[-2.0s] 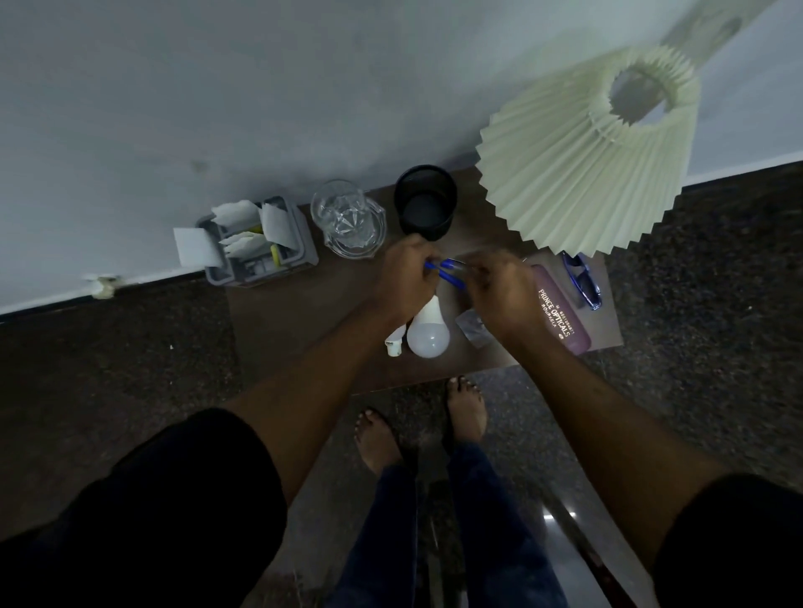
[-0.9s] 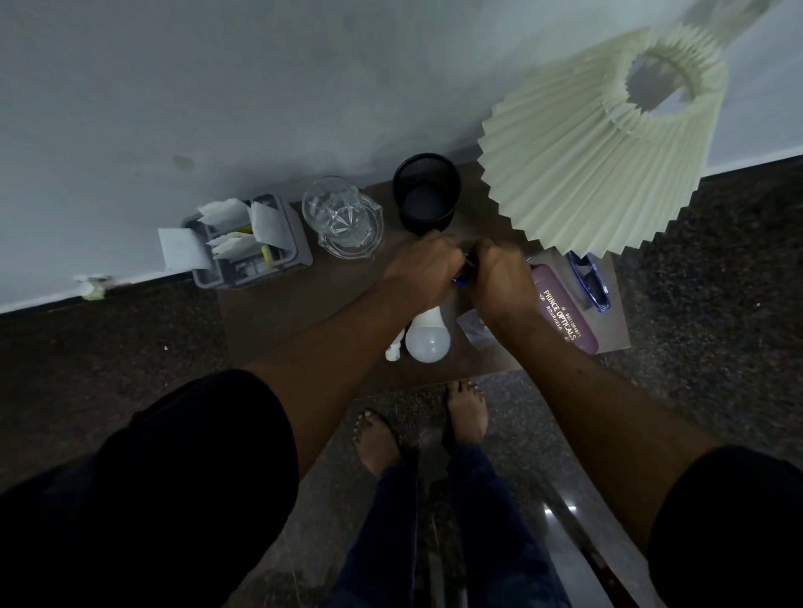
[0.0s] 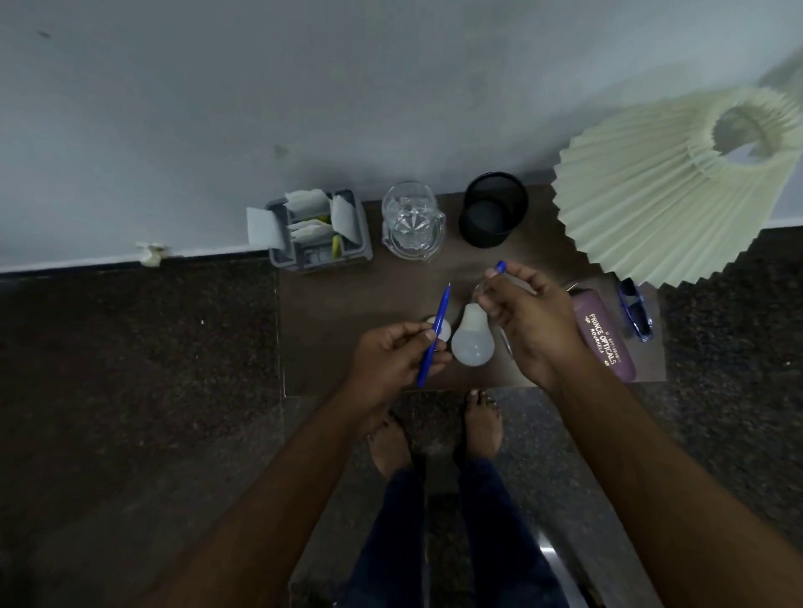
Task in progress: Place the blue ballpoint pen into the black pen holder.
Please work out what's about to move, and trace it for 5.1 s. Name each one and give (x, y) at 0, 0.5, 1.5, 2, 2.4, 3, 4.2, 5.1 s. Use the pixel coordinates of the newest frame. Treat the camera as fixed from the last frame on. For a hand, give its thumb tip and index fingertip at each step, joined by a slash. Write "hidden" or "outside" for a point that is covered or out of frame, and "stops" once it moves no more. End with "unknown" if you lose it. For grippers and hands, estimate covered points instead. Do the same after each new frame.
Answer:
blue ballpoint pen: (434, 333) (418, 338) (427, 327) (444, 331) (463, 323) (469, 273) (493, 191) (491, 197)
blue and clear pen cap: (493, 275) (448, 271) (444, 271) (464, 274) (479, 272) (482, 221) (493, 172) (500, 165)
left hand: (430, 338)/(437, 333) (407, 344)/(416, 336) (420, 325)/(425, 320) (445, 338)/(418, 334) (451, 355)/(452, 343) (459, 302)/(460, 294) (487, 196)/(497, 183) (455, 303)/(456, 284)
right hand: (488, 277)/(493, 268) (439, 270)/(447, 265) (439, 276)/(436, 268) (468, 244)/(450, 285) (473, 251)/(463, 272) (477, 231)/(470, 224) (501, 183)/(502, 175) (479, 293)/(478, 283)

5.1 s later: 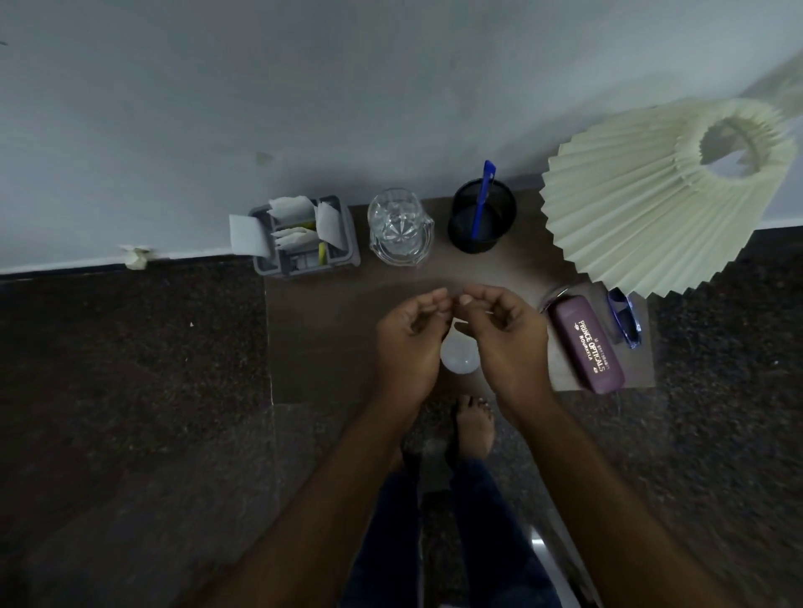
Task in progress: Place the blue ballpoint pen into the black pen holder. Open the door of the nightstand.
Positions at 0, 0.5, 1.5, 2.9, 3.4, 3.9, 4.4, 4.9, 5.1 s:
brown nightstand door: hidden hidden (358, 413) (373, 429) (364, 438) (333, 432) (310, 444) (311, 437) (311, 434)
brown nightstand door: hidden hidden (551, 424) (543, 448) (557, 491) (578, 497) (608, 493) (622, 476) (624, 490)
left hand: (442, 313)/(443, 293) (443, 364)/(449, 350) (429, 439)/(435, 438) (439, 458)/(426, 468) (423, 484)/(427, 499) (384, 529)/(387, 536) (314, 566)/(308, 551) (309, 568)/(294, 550) (326, 564)/(290, 550)
right hand: (467, 303)/(466, 293) (463, 357)/(461, 347) (485, 438)/(481, 443) (497, 447)/(478, 448) (507, 508)/(503, 506) (529, 540)/(526, 536) (589, 555)/(588, 543) (637, 544)/(644, 514) (650, 544)/(668, 516)

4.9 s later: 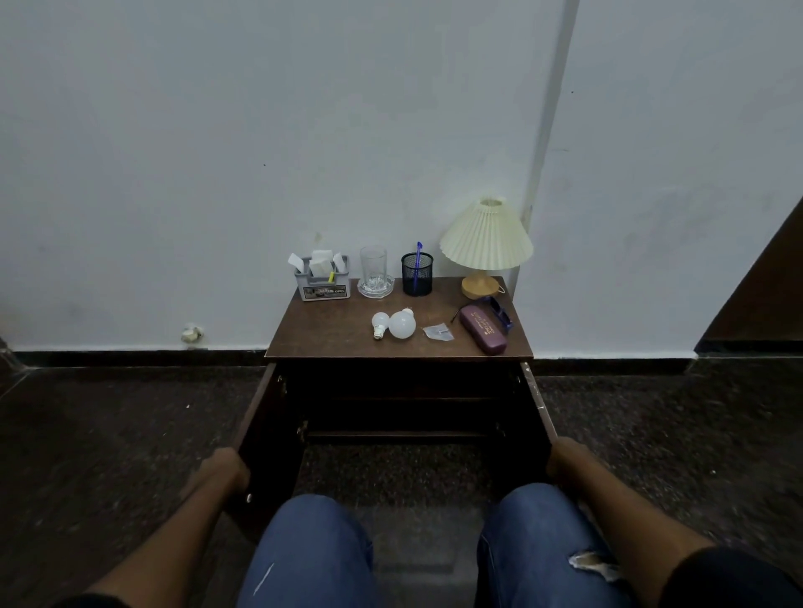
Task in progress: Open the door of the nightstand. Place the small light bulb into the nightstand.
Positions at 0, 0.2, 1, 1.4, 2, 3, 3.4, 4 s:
brown nightstand door: (266, 451) (268, 446) (266, 400) stops
brown nightstand door: (533, 432) (532, 432) (535, 410) stops
small white light bulb: (380, 325) (380, 325) (380, 325) (380, 325) (380, 325) (360, 353) (350, 395) hidden
left hand: (239, 472)/(227, 470) (261, 452)/(231, 447) (339, 414)/(331, 402) (353, 380)/(356, 375) (366, 323)/(361, 315) (357, 349)/(353, 343) (345, 394)/(339, 389) (322, 383)/(319, 384)
right hand: (549, 467)/(556, 456) (547, 438)/(559, 424) (440, 398)/(444, 389) (393, 371)/(396, 372) (372, 337)/(382, 341) (372, 364)/(372, 356) (365, 398)/(368, 391) (330, 384)/(335, 389)

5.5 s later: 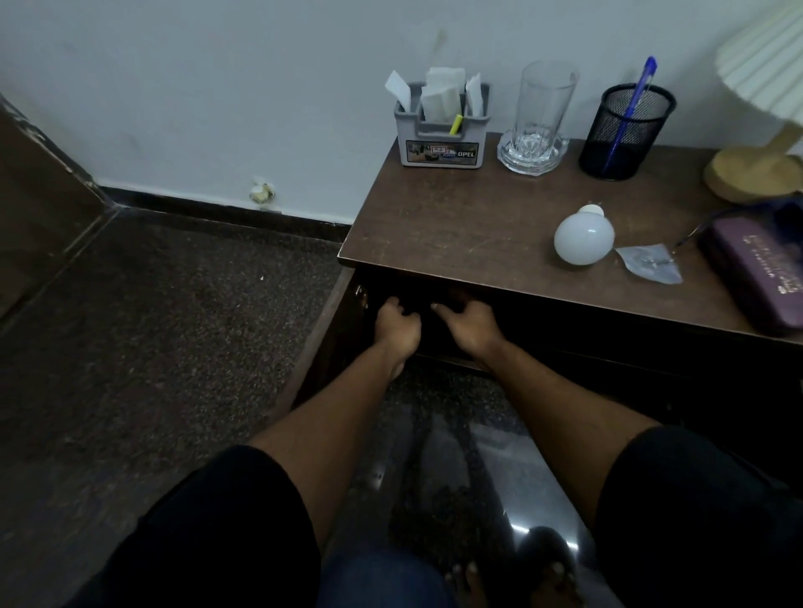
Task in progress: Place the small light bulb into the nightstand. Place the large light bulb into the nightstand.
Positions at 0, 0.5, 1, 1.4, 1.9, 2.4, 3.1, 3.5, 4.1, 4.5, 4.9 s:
large white light bulb: (585, 236) (585, 236) (585, 236) (594, 236) (559, 280) (494, 367) (478, 301) hidden hidden hidden hidden
left hand: (413, 318)/(411, 304) (453, 311)/(459, 297) (570, 243)/(553, 220) (577, 234)/(579, 230) (511, 255)/(513, 253) (435, 366)/(436, 360) (467, 318)/(459, 314) (461, 307)/(450, 300) (457, 300)/(448, 297) (473, 321)/(457, 312) (517, 345)/(509, 333)
right hand: (435, 306)/(441, 298) (471, 321)/(477, 310) (591, 242)/(629, 216) (576, 241)/(612, 217) (564, 301)/(594, 263) (508, 381)/(521, 355) (492, 298)/(500, 305) (483, 288)/(489, 282) (474, 284)/(475, 277) (489, 316)/(495, 318) (524, 342)/(528, 332)

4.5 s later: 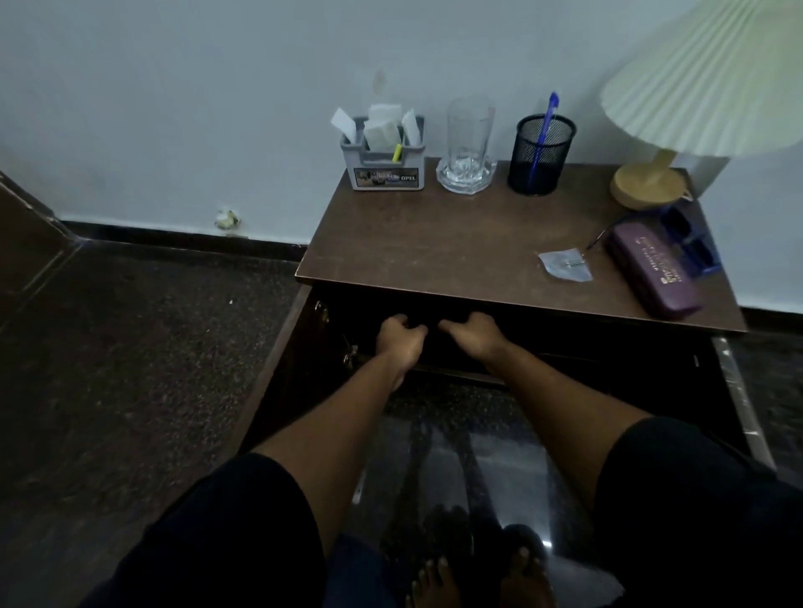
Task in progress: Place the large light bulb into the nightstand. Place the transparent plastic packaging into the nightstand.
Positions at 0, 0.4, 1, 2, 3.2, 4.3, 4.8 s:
small transparent plastic packet: (566, 265) (566, 265) (566, 265) (555, 264) (487, 354) hidden hidden
left hand: (424, 326)/(411, 320) (458, 344)/(452, 334) (533, 299)/(542, 294) (555, 278)/(543, 270) (469, 350)/(470, 351) (466, 310)/(457, 307) (473, 318)/(468, 317)
right hand: (439, 321)/(447, 323) (464, 341)/(469, 332) (587, 289)/(587, 287) (586, 264)/(589, 256) (503, 357)/(507, 359) (480, 306)/(483, 300) (493, 306)/(494, 309)

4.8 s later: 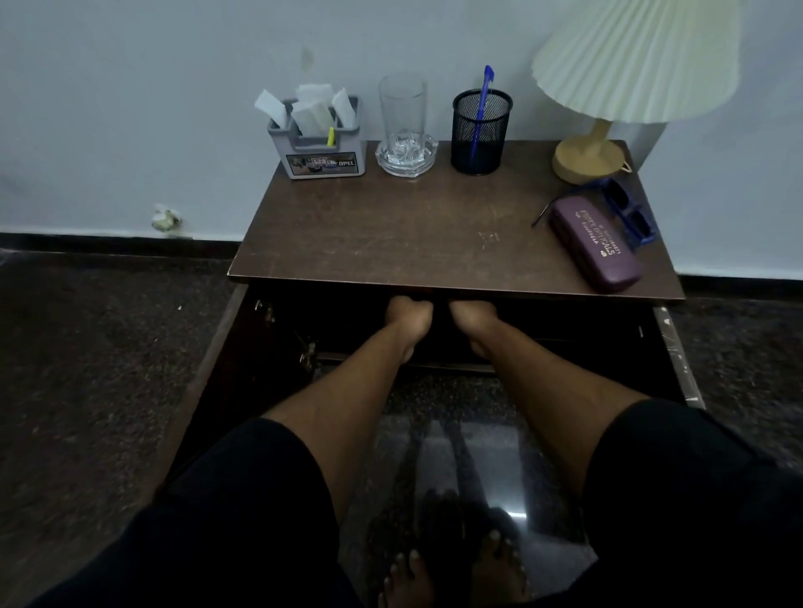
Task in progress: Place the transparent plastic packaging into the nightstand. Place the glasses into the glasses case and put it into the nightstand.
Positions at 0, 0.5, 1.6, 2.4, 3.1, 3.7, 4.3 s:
blue-framed glasses: (627, 211) (627, 211) (627, 211) (640, 202) (542, 222) (461, 253) (470, 268)
left hand: (424, 306)/(421, 305) (452, 313)/(442, 308) (538, 282)/(541, 272) (546, 287)/(540, 270) (445, 238)/(452, 222) (407, 246)/(410, 230) (416, 266)/(424, 246)
right hand: (444, 292)/(447, 295) (450, 311)/(455, 324) (643, 227)/(641, 229) (641, 226)/(655, 217) (592, 223)/(586, 217) (519, 251)/(507, 243) (539, 236)/(513, 247)

